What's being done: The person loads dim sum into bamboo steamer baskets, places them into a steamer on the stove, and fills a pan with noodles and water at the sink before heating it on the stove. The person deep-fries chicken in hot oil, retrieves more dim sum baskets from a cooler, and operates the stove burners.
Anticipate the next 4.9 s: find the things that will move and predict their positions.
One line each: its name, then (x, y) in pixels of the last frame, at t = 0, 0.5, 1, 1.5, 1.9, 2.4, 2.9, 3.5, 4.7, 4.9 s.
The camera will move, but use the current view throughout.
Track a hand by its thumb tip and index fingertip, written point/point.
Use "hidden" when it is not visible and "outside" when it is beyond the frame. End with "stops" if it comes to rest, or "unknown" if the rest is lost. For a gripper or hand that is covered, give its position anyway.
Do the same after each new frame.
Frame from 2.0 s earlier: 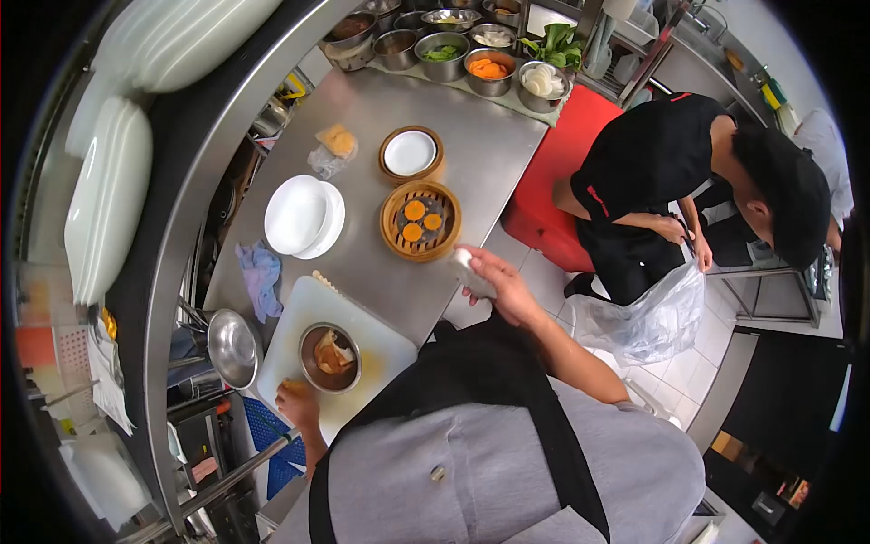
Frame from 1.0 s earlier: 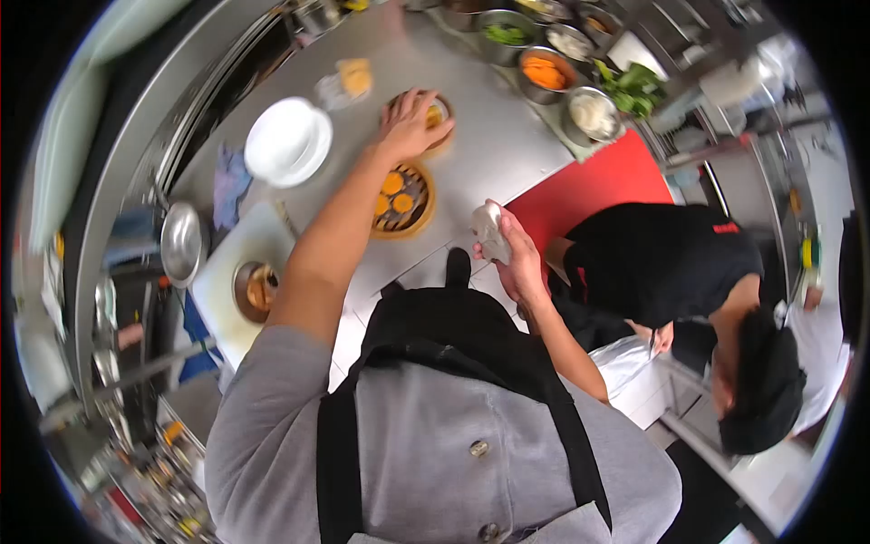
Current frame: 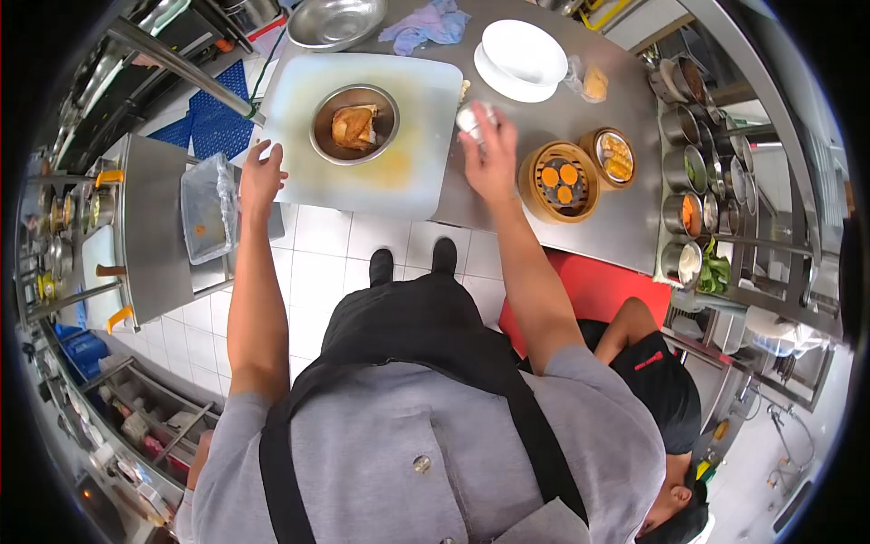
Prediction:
white dumpling: hidden hidden hidden (482, 149) (490, 165) (545, 166) (552, 172) stops
white dumpling: hidden hidden hidden (426, 149) (426, 149) (426, 149) (426, 149) (574, 198) stops
left hand: (279, 145)/(269, 143) (313, 127)/(291, 119) (456, 153)/(480, 128) (488, 166)/(488, 126) (506, 182)/(491, 149) (552, 178)/(559, 137) (536, 174)/(550, 131) (581, 207)/(579, 188) (610, 405)/(619, 393) (582, 383)/(594, 369)
right hand: (464, 137)/(475, 108) (452, 158)/(467, 118) (472, 185)/(485, 155) (583, 192)/(585, 161) (585, 194)/(585, 158) (606, 223)/(622, 206) (600, 226)/(614, 208) (565, 221)/(595, 196) (560, 408)/(559, 408) (558, 463)/(556, 466)

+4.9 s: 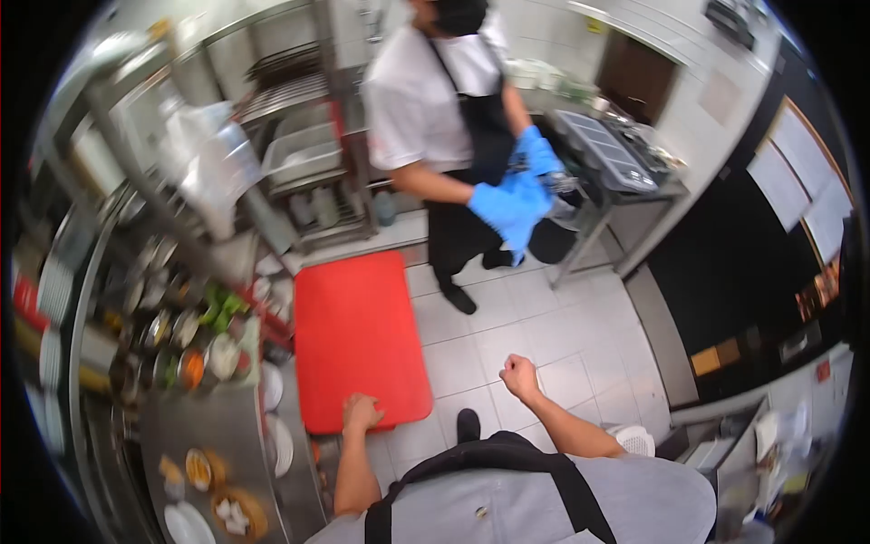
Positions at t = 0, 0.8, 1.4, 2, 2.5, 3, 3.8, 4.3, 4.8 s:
small bamboo steamer basket with white dish: (204, 471) (204, 471) (204, 471) (204, 471) (204, 471) (204, 471) (204, 471) (198, 468) (170, 430)
yellow spring rolls: (198, 471) (198, 471) (198, 471) (198, 471) (198, 471) (198, 471) (198, 471) (200, 468) (170, 432)
small steel ladle: hidden hidden (643, 128) (648, 103) (642, 70) (484, 310) (263, 496) (128, 374) hidden
left hand: (385, 412)/(370, 397) (443, 261)/(434, 256) (476, 295)/(472, 296) (515, 296)/(515, 300) (524, 407)/(522, 406) (533, 472)/(535, 472) outside (197, 486)/(200, 489) (175, 447)/(184, 453)
right hand: (499, 375)/(506, 370) (586, 248)/(594, 248) (648, 137)/(651, 133) (650, 97)/(651, 96) (653, 60)/(652, 56) (498, 310)/(496, 316) (263, 469)/(268, 472) (129, 368)/(130, 364) (139, 367)/(141, 368)

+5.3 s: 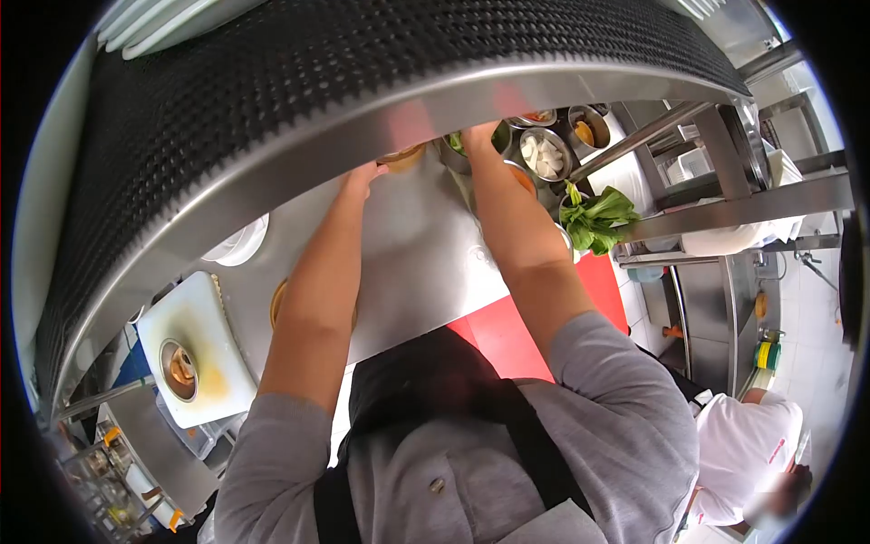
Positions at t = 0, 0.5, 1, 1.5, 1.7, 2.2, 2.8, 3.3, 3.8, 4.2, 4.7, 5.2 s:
small bamboo steamer basket with white dish: (401, 158) (393, 140) (392, 138) (392, 144) (390, 142) (397, 147) (381, 131) (369, 118) stops
yellow spring rolls: (384, 150) (390, 135) (390, 133) (388, 136) (387, 135) (394, 144) (372, 129) (355, 118) stops
steel bowl with chicken: (178, 370) (178, 370) (178, 370) (178, 370) (178, 370) (178, 370) (178, 370) (176, 377) (202, 336) (269, 252) (340, 217) (340, 217)
blue-purple wiping cloth: (171, 258) (171, 258) (171, 258) (171, 258) (171, 258) (171, 258) (171, 258) (171, 258) (171, 258) (171, 258) (182, 223) (229, 318)
left hand: (374, 141)/(370, 155) (372, 144)/(368, 157) (370, 144)/(366, 157) (368, 145)/(366, 157) (370, 145)/(368, 157) (372, 146)/(371, 155) (342, 167)/(347, 160) (156, 415)/(155, 408) (184, 373)/(185, 364) (189, 340)/(189, 311) (188, 235)/(185, 217) (253, 342)/(254, 334)
right hand: (486, 88)/(470, 84) (484, 82)/(474, 83) (487, 82)/(472, 87) (428, 119)/(426, 119) (419, 131)/(421, 122) (441, 115)/(434, 114) (443, 94)/(450, 88) (273, 393)/(264, 383) (216, 402)/(221, 385) (282, 286)/(285, 278) (358, 334)/(369, 322) (371, 505)/(370, 498)

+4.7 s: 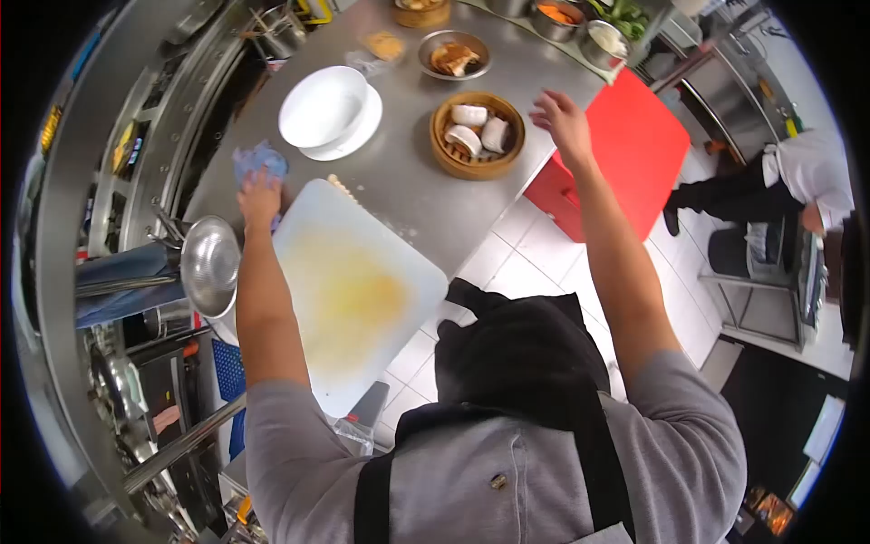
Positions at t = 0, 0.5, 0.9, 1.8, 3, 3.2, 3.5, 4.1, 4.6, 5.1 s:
blue-purple wiping cloth: (260, 169) (370, 206) (505, 297) (352, 313) stops
long blue towel: (129, 283) (129, 283) (129, 283) (129, 283) (85, 292) (107, 276) (127, 246) (100, 304) stops
left hand: (272, 175)/(260, 164) (414, 212)/(408, 211) (473, 292)/(465, 268) (134, 351)/(126, 337) (129, 319)/(115, 292) (136, 286)/(129, 262) (144, 252)/(146, 232) (137, 168)/(148, 157) (193, 86)/(206, 81) (223, 29)/(233, 27)
right hand: (543, 103)/(539, 103) (622, 341)/(613, 337) (583, 339)/(572, 335) (290, 499)/(292, 483) (138, 281)/(143, 279) (156, 242)/(162, 244) (180, 211)/(185, 217) (187, 174)/(194, 178) (226, 63)/(234, 65) (430, 2)/(435, 16)

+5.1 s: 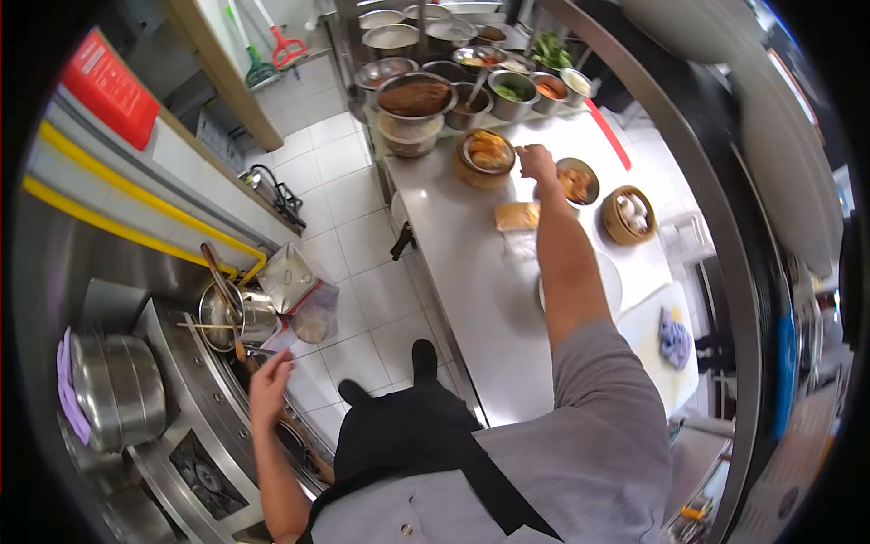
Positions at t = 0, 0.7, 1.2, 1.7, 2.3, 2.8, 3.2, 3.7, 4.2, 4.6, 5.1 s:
small bamboo steamer basket with white dish: (485, 158) (497, 152) (219, 190) (87, 366) (117, 419) hidden hidden hidden (120, 419) stops
large bamboo steamer basket: (628, 215) (628, 215) (628, 215) (628, 215) (628, 215) (628, 215) (629, 213) (654, 199) (282, 168) (70, 370) (116, 384)
yellow spring rolls: (487, 150) (488, 147) (191, 198) (79, 369) (109, 421) hidden hidden hidden (114, 420) stops
white dumpling: hidden hidden hidden hidden hidden hidden hidden hidden (291, 179) (64, 372) (108, 381)
white dumpling: hidden hidden hidden hidden hidden hidden hidden hidden (248, 153) (55, 368) (103, 384)
white dumpling: hidden hidden hidden hidden hidden hidden hidden hidden (259, 159) (70, 379) (123, 399)
domed steel steamer lid: (92, 392) (96, 388) (72, 411) (85, 480) hidden hidden hidden hidden hidden (90, 486) (89, 487)
left hand: (284, 365)/(284, 352) (63, 397)/(55, 388) unknown
right hand: (514, 149)/(519, 159) (519, 142)/(534, 161) (222, 166)/(236, 170) (67, 361)/(72, 356) (101, 411)/(100, 409) unknown

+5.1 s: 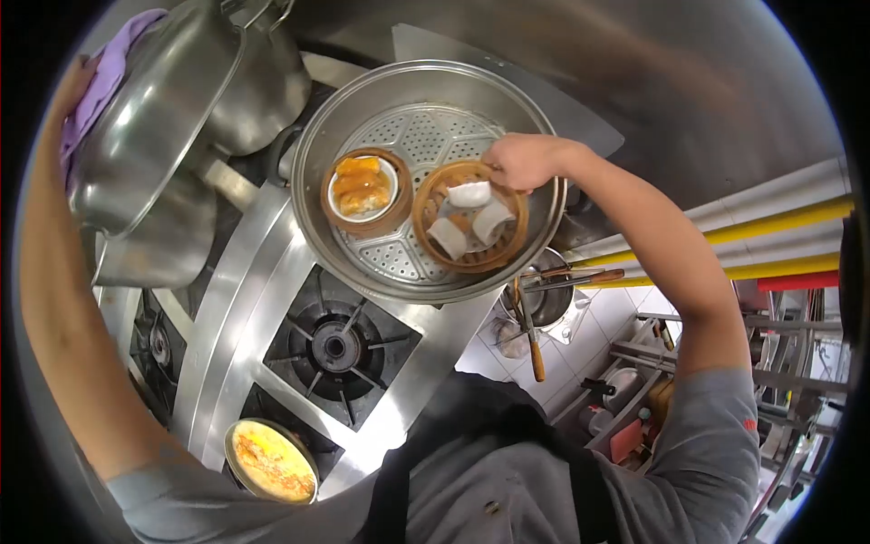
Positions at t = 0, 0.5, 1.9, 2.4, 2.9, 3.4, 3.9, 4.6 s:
domed steel steamer lid: (150, 120) (388, 157) hidden hidden (373, 228) (463, 175) (462, 214) (462, 214)
lilac cloth: (103, 84) (252, 59) hidden hidden (311, 116) (420, 114) (457, 176) (457, 176)
right hand: (499, 177)/(507, 180) (543, 313)/(535, 331) unknown

